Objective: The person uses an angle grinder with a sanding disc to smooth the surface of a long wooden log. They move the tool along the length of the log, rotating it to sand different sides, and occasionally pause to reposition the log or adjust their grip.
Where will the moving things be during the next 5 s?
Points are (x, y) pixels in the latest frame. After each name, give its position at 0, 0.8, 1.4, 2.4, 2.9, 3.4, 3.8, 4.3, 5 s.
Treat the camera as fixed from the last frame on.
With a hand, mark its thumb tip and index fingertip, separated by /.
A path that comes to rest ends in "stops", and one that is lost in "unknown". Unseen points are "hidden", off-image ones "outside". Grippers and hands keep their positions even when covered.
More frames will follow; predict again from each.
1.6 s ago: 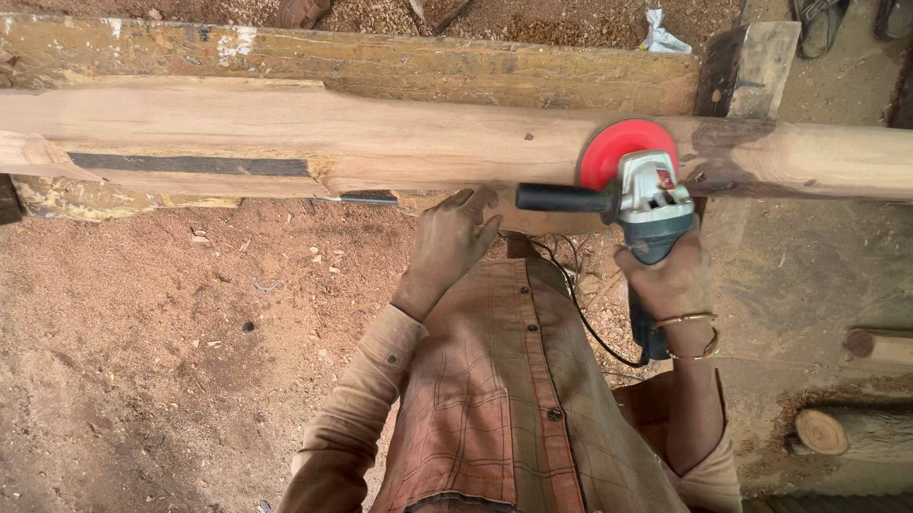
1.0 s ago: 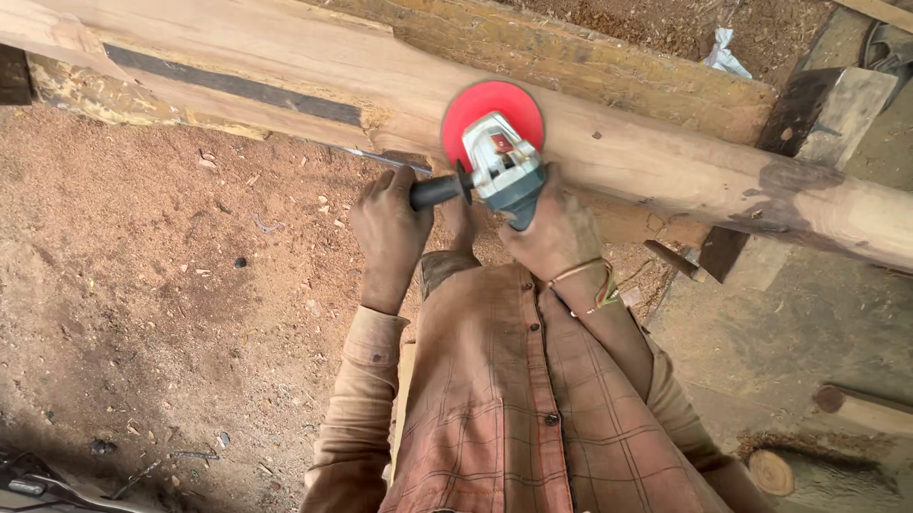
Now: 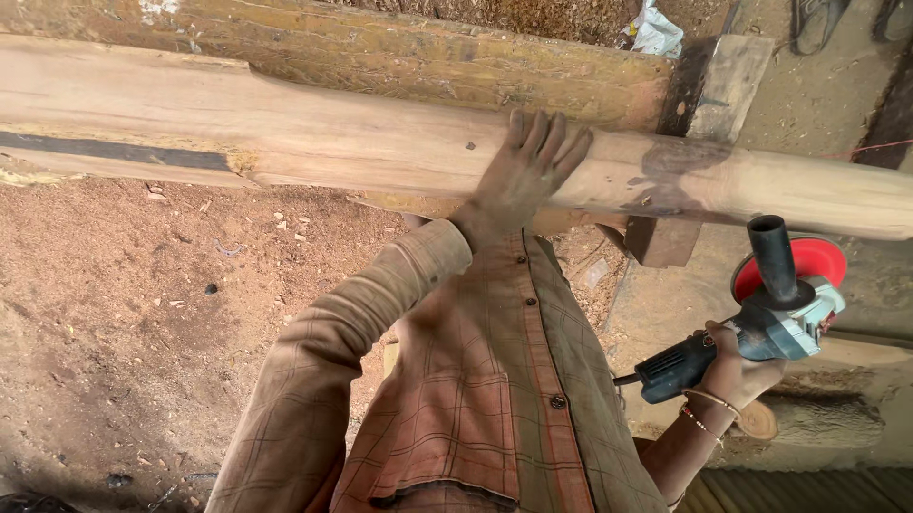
angle grinder with red sanding disc: (770, 316) (705, 236) (620, 178) (600, 158) (487, 121) (325, 138) (452, 143) (394, 147) (507, 195)
long pale wooden log: (321, 140) (321, 140) (211, 101) (192, 96) outside stops
left hand: (551, 175)/(588, 118) (439, 242)/(429, 196) (276, 131)/(296, 93) (272, 94)/(299, 100) (325, 197)/(265, 136) (259, 199)/(237, 178) (358, 176)/(359, 174) (307, 185)/(293, 164) (402, 208)/(404, 200)
right hand: (713, 323)/(752, 317) (649, 260)/(683, 244) (588, 236)/(621, 208) (558, 198)/(598, 179) (470, 182)/(498, 146) (348, 192)/(367, 140) (460, 214)/(507, 166) (406, 197)/(433, 153) (509, 264)/(560, 215)

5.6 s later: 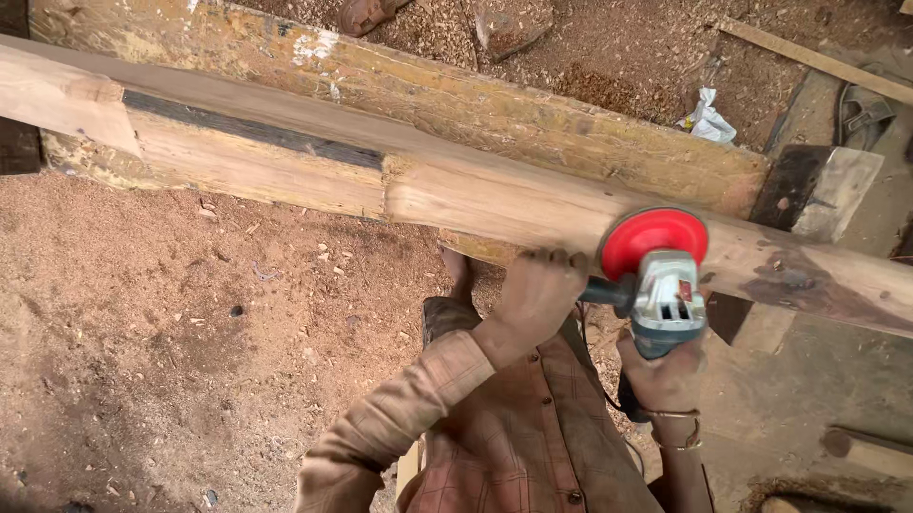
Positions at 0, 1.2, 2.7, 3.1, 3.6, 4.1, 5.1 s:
angle grinder with red sanding disc: (665, 305) (727, 321) (489, 234) (537, 242) (474, 220) (605, 290) (432, 284)
left hand: (566, 277)/(566, 270) (628, 300)/(632, 285) (419, 261)/(408, 256) (448, 253)/(446, 247) (388, 257)/(384, 233) (506, 289)/(505, 278) (362, 278)/(358, 279)
right hand: (626, 334)/(674, 308) (680, 339)/(727, 323) (494, 281)/(521, 236) (538, 294)/(590, 259) (489, 272)/(520, 228) (579, 343)/(629, 312) (438, 324)/(480, 278)

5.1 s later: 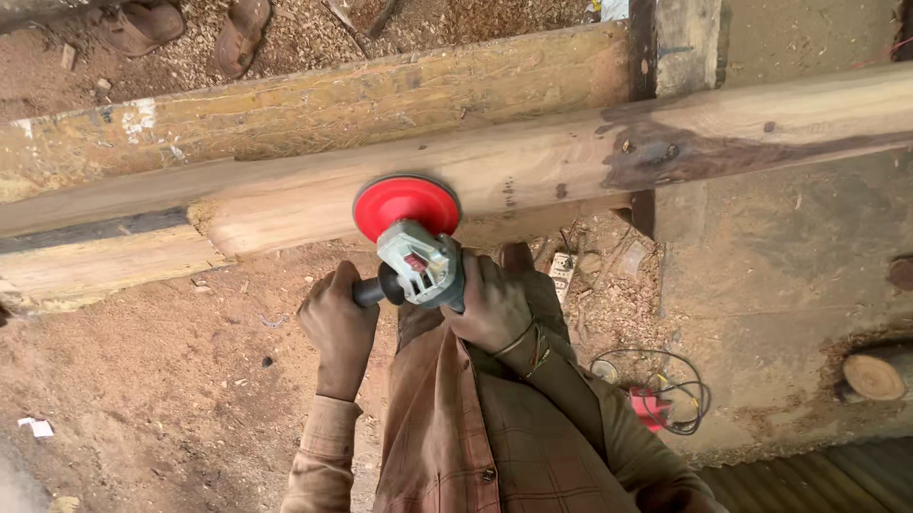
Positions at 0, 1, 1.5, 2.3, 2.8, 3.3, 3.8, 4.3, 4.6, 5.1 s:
angle grinder with red sanding disc: (425, 268) (878, 90) (712, 99) (826, 60) outside (796, 90) (680, 133) (718, 158) (900, 103) (576, 151)
long pale wooden log: (264, 211) (264, 211) (264, 211) (264, 211) (264, 211) (264, 211) (264, 211) (264, 211) (264, 211) (184, 134)
left hand: (361, 285)/(356, 289) (810, 40)/(818, 27) (640, 95)/(671, 67) (801, 56)/(771, 32) (903, 66)/(877, 31) (740, 72)/(757, 56) (620, 139)/(646, 119) (500, 194)/(491, 193) (380, 177)/(382, 176) (248, 161)/(282, 143)
right hand: (445, 302)/(466, 246) (825, 136)/(880, 108) (689, 155)/(743, 107) (794, 122)/(828, 96) (900, 121)/outside (761, 138)/(802, 107) (662, 178)/(697, 141) (691, 195)/(751, 160) (817, 134)/(841, 138) (555, 190)/(608, 139)

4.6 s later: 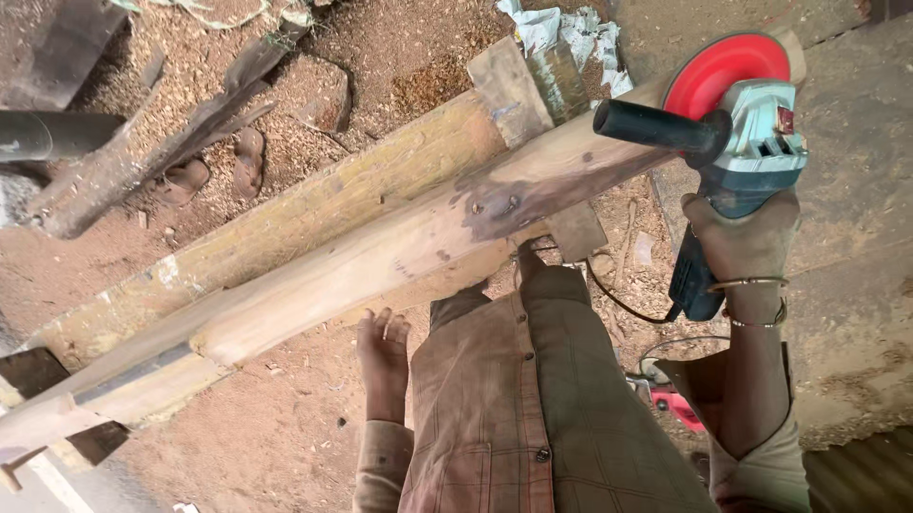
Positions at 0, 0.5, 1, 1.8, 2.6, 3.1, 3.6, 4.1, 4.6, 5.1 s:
angle grinder with red sanding disc: (747, 151) (489, 265) (699, 150) (564, 245) (664, 192) (432, 288) (337, 368) (542, 339) (420, 324) (697, 151)
long pale wooden log: (250, 322) (190, 355) (237, 344) (219, 354) (218, 330) (574, 240) stops
left hand: (365, 313)/(373, 305) (266, 335)/(296, 303) (255, 324)/(282, 296) (260, 327)/(288, 299) (263, 324)/(305, 330) (309, 374)/(264, 334) (314, 397)/(314, 416) (457, 347)/(453, 345) (369, 355)/(362, 356) (623, 174)/(604, 157)
right hand: (686, 195)/(716, 188) (484, 300)/(511, 248) (660, 196)/(696, 186) (542, 281)/(577, 249) (620, 222)/(649, 213) (423, 324)/(458, 290) (373, 396)/(358, 350) (520, 359)/(553, 331) (443, 366)/(465, 313) (687, 199)/(727, 162)

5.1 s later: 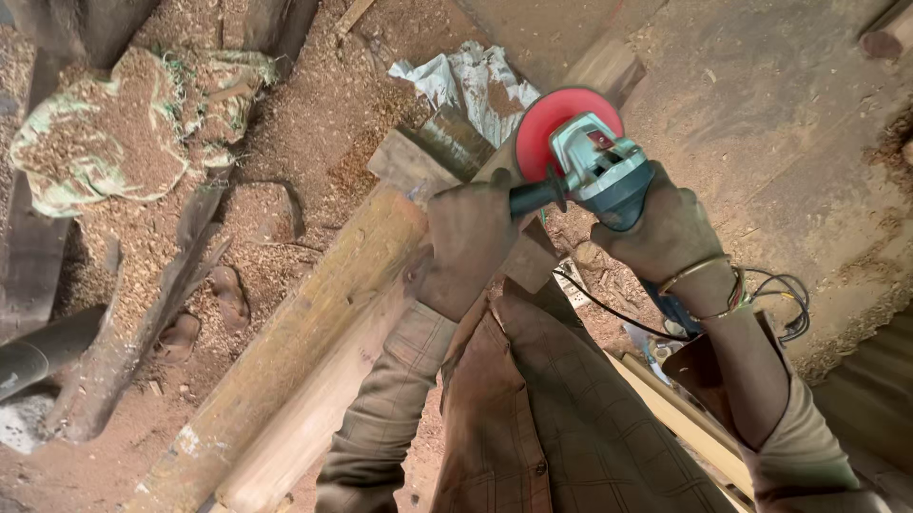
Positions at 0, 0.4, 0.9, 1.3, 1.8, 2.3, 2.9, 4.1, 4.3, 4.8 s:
angle grinder with red sanding disc: (602, 171) (566, 214) (605, 194) (586, 226) (561, 245) (487, 272) (709, 268) (889, 35) (836, 46) (611, 167)
long pale wooden log: (278, 456) (278, 456) (278, 456) (278, 456) (278, 456) (278, 456) (278, 456) (294, 316) (309, 332) (320, 353)
left hand: (528, 206)/(504, 191) (487, 249)/(492, 229) (510, 221)/(514, 210) (490, 267)/(496, 251) (493, 296)/(494, 272) (441, 345)/(423, 319) (530, 181)/(503, 105) (576, 148)/(522, 115) (551, 183)/(505, 161) (499, 243)/(453, 209)
right hand: (600, 228)/(638, 177) (558, 259)/(606, 204) (602, 237)/(640, 200) (589, 279)/(629, 215) (544, 276)/(574, 227) (491, 312)/(520, 244) (649, 291)/(664, 286) (833, 103)/(878, 82) (802, 119)/(835, 97) (613, 211)/(633, 149)

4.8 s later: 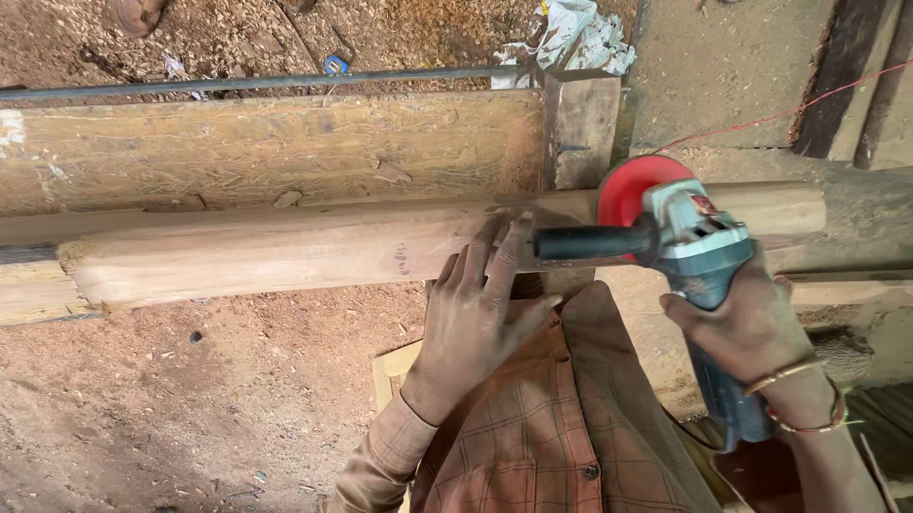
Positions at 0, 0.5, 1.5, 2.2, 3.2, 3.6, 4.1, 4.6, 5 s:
angle grinder with red sanding disc: (696, 248) (620, 305) (827, 335) (777, 395) (750, 250) (573, 271) (714, 257) (697, 234) (894, 278)
left hand: (547, 294)/(515, 217) (493, 308)/(497, 304) (675, 273)/(684, 255) (631, 273)/(686, 201) (634, 284)/(659, 226) (494, 292)/(490, 287) (600, 239)/(608, 229) (605, 233)/(609, 207) (798, 115)/(778, 1)
right hand: (668, 300)/(732, 244) (629, 374)/(674, 315) (767, 379)/(845, 355) (721, 399)/(766, 392) (708, 289)/(772, 260) (592, 319)/(638, 264) (674, 292)/(735, 266) (676, 278)/(740, 233) (833, 281)/(889, 278)

